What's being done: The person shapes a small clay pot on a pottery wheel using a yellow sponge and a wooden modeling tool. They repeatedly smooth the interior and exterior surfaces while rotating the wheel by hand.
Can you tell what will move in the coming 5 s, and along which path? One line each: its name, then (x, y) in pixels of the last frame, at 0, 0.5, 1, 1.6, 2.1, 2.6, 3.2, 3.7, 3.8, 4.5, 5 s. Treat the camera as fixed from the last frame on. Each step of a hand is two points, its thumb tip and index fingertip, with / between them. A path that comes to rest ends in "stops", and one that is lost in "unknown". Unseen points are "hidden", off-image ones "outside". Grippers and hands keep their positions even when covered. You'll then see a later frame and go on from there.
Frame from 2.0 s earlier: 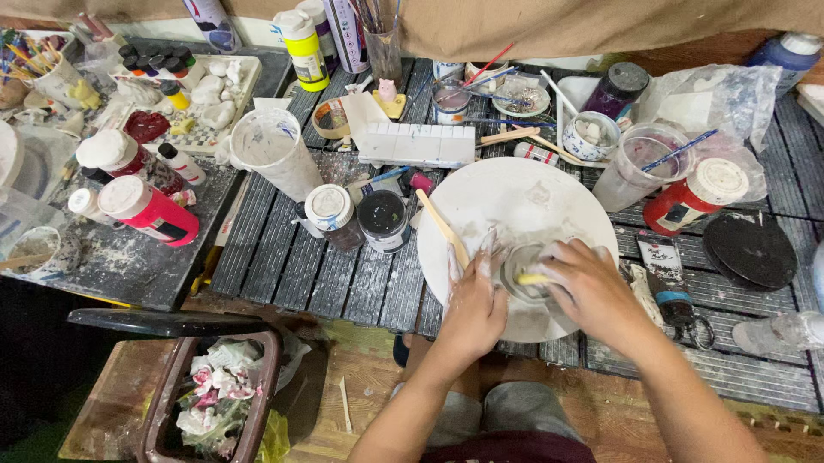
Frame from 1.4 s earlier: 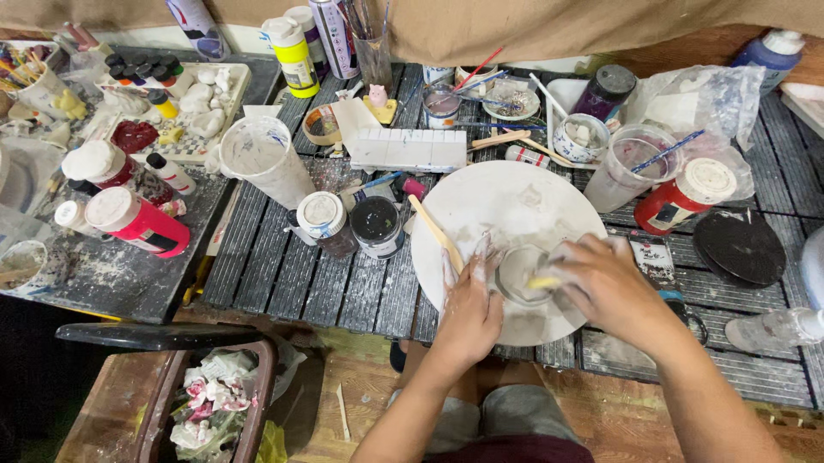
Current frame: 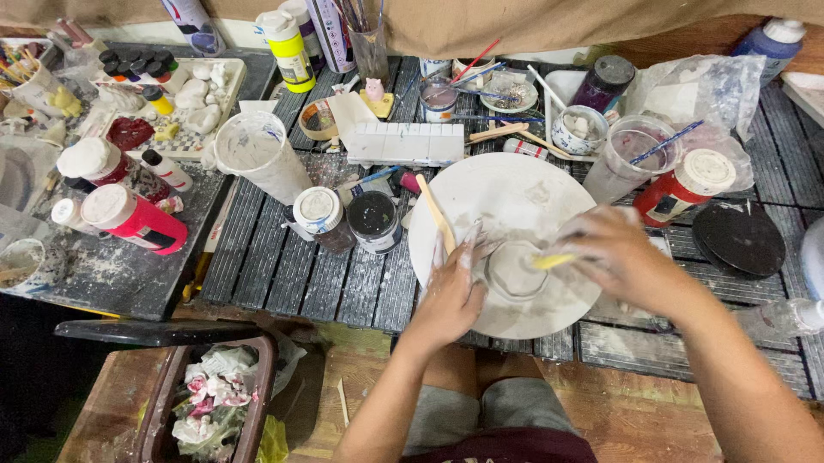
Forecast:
yellow sponge: (554, 261) (526, 271) (542, 269) (574, 221) (582, 250) (568, 213) (551, 212) (554, 239) (554, 244) (543, 206) (574, 220)
small gray clay pot: (516, 270) (514, 266) (514, 266) (530, 263) (546, 242) (547, 226) (547, 226) stops
left hand: (484, 280)/(472, 218) (527, 309)/(510, 217) (524, 311)/(511, 216) (544, 313)/(508, 221) (538, 287)/(510, 210) (516, 245)/(499, 190) (522, 242)/(500, 196) (520, 243)/(501, 191) (520, 244)/(501, 187) (528, 195)/(522, 154) (522, 197)/(523, 159)
right hand: (561, 274)/(542, 259) (544, 276)/(524, 271) (560, 282)/(535, 279) (597, 236)/(581, 215) (603, 265)/(585, 238) (585, 234)/(574, 209) (562, 224)/(544, 208) (559, 239)/(542, 229) (567, 253)/(549, 239) (563, 217)/(551, 203) (580, 232)/(570, 216)

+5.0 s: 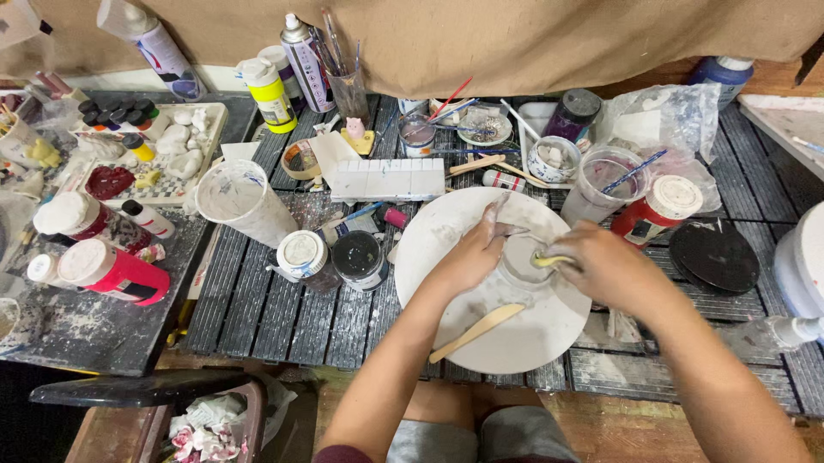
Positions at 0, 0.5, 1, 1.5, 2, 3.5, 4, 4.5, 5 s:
yellow sponge: (550, 260) (565, 235) (580, 277) (572, 259) (602, 274) (492, 213) (476, 217) (500, 219) (443, 234)
small gray clay pot: (525, 258) (529, 262) (531, 266) (530, 267) (534, 278) (479, 233) (472, 232) (456, 237) (450, 246)
left hand: (499, 238)/(498, 200) (504, 242)/(506, 204) (499, 242)/(507, 207) (505, 228)/(519, 209) (506, 290)/(520, 218) (460, 257)/(440, 209) (459, 259)/(433, 210) (432, 268)/(412, 223) (437, 272)/(407, 224)
right hand: (557, 272)/(547, 256) (570, 238)/(565, 215) (581, 269)/(582, 251) (565, 262)/(566, 244) (600, 276)/(602, 255) (500, 227)/(494, 206) (493, 236)/(481, 213) (508, 235)/(502, 208) (461, 250)/(447, 231)

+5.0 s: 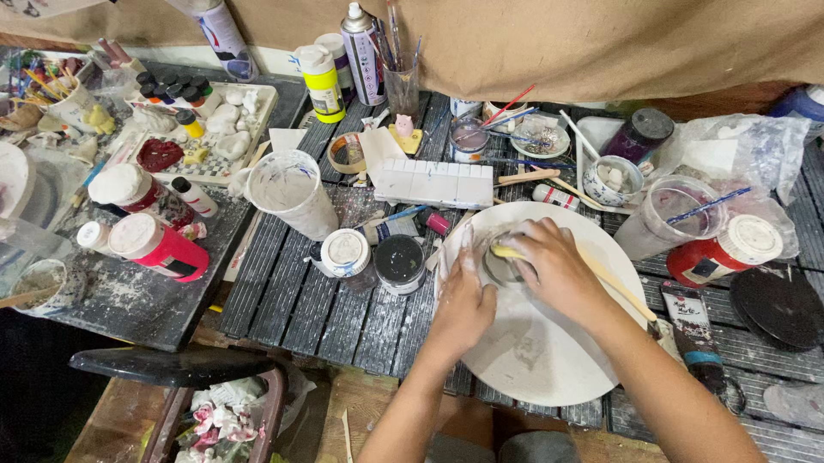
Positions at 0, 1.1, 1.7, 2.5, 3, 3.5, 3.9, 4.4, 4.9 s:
yellow sponge: (507, 252) (507, 246) (509, 269) (568, 307) stops
wooden modeling tool: (615, 286) (615, 286) (615, 286) (615, 286) (768, 304) (791, 257) (720, 212) (653, 173) (642, 147)
small gray clay pot: (505, 261) (507, 259) (507, 259) (514, 254) (529, 248) (537, 247) (535, 246) (540, 247) (541, 244)
left hand: (488, 287)/(462, 233) (485, 293)/(464, 242) (483, 290)/(449, 239) (482, 276)/(472, 225) (490, 254)/(497, 203) (500, 234)/(517, 195) (495, 231)/(506, 194) (498, 227)/(510, 195) (500, 229)/(521, 189)
right hand: (517, 267)/(504, 245) (523, 262)/(510, 240) (524, 279)/(504, 263) (621, 303)/(633, 274) (678, 311)/(679, 297) (666, 259)/(666, 252) (626, 218)/(621, 214) (587, 199)/(581, 194) (574, 210)/(573, 212)

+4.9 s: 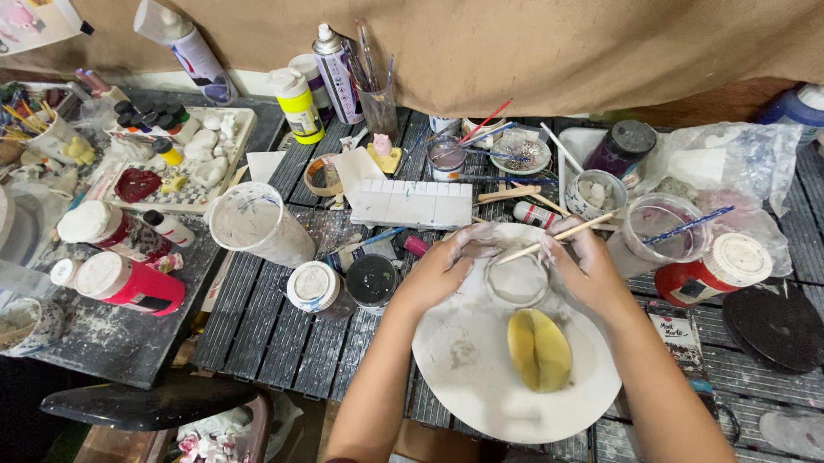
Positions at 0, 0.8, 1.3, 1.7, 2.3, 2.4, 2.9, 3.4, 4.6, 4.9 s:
wooden modeling tool: (555, 238) (543, 240) (542, 244) (545, 243) (550, 240) (555, 237) (559, 240) (538, 249) (505, 295) (484, 315)
small gray clay pot: (518, 278) (518, 278) (518, 278) (518, 278) (518, 278) (518, 278) (512, 277) (495, 282) (480, 298) (475, 310)
left hand: (470, 264)/(490, 223) (468, 266)/(486, 220) (468, 265)/(481, 221) (469, 265)/(477, 229) (475, 272)/(489, 220) (474, 270)/(488, 218) (474, 274)/(486, 221) (462, 280)/(459, 231) (462, 288)/(462, 247) (450, 300)/(455, 257)
right hand: (547, 243)/(547, 243) (539, 245)/(542, 243) (538, 252)/(539, 247) (539, 250)/(543, 243) (542, 243)/(548, 242) (548, 240)/(557, 238) (549, 242)/(559, 237) (540, 249)/(544, 242) (519, 279)/(523, 270) (504, 292)/(509, 286)

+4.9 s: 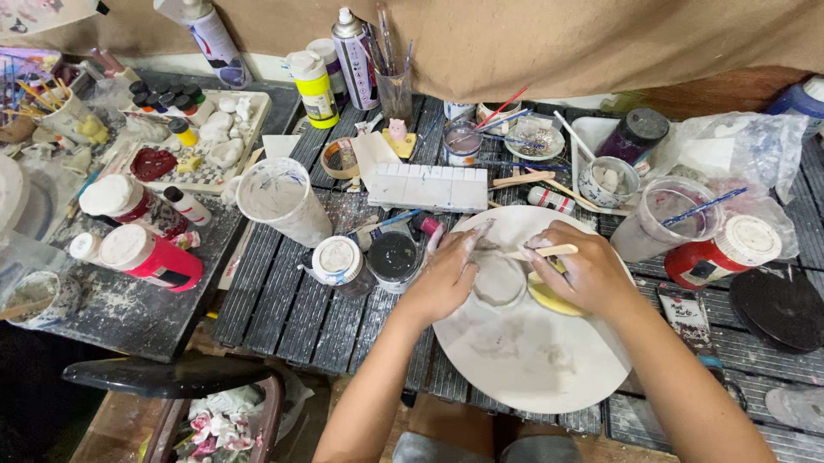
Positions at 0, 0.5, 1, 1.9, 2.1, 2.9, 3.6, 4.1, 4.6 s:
yellow sponge: (556, 292) (556, 292) (556, 292) (556, 292) (556, 292) (556, 292) (556, 292) (542, 280) (569, 279)
wooden modeling tool: (536, 253) (514, 282) (523, 305) (547, 326) (553, 330) (551, 346) (637, 342) (601, 314) (616, 360)
small gray clay pot: (497, 280) (495, 299) (495, 306) (509, 326) (510, 326) (516, 332) (528, 340) stops
left hand: (474, 269)/(480, 228) (460, 279)/(475, 244) (461, 291)/(468, 254) (485, 306)/(500, 264) (484, 304)/(496, 261) (484, 319)/(491, 276) (494, 332)/(477, 282) (518, 258)/(510, 244) (503, 247)/(508, 225)
right hand: (531, 258)/(535, 252) (514, 281)/(519, 269) (523, 299)/(528, 285) (546, 314)/(546, 301) (549, 317)/(549, 302) (542, 325)/(539, 307) (601, 315)/(601, 302) (596, 339)/(591, 286) (557, 280)/(556, 241)

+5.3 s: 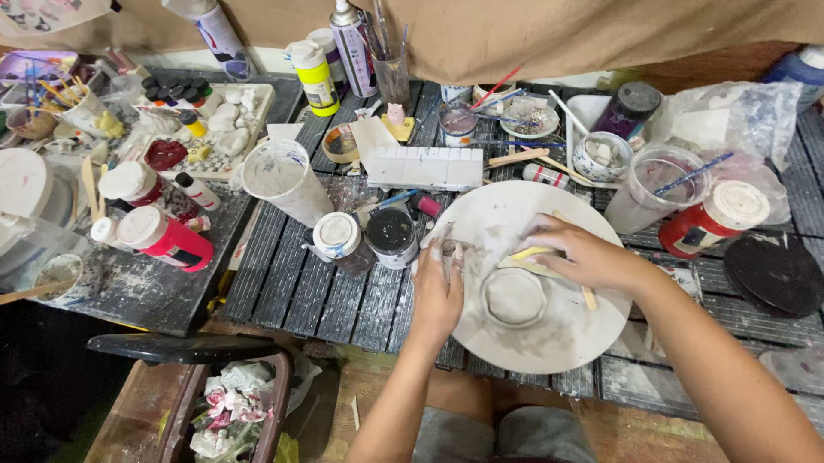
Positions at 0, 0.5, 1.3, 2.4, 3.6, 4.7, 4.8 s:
yellow sponge: (533, 255) (563, 274) (584, 344) (472, 264) (568, 321) (545, 322) (560, 322)
small gray clay pot: (514, 297) (522, 297) (533, 306) (498, 286) (506, 296) (543, 301) (543, 301)
left hand: (456, 262)/(445, 230) (468, 269)/(460, 239) (480, 306)/(464, 283) (443, 283)/(423, 237) (462, 306)/(454, 258) (506, 330)/(500, 287) (507, 332)/(501, 291)
right hand: (537, 263)/(521, 249) (559, 271)/(553, 252) (585, 329)/(589, 312) (491, 260)/(464, 255) (571, 304)/(568, 288) (562, 323)/(541, 306) (568, 322)/(552, 307)

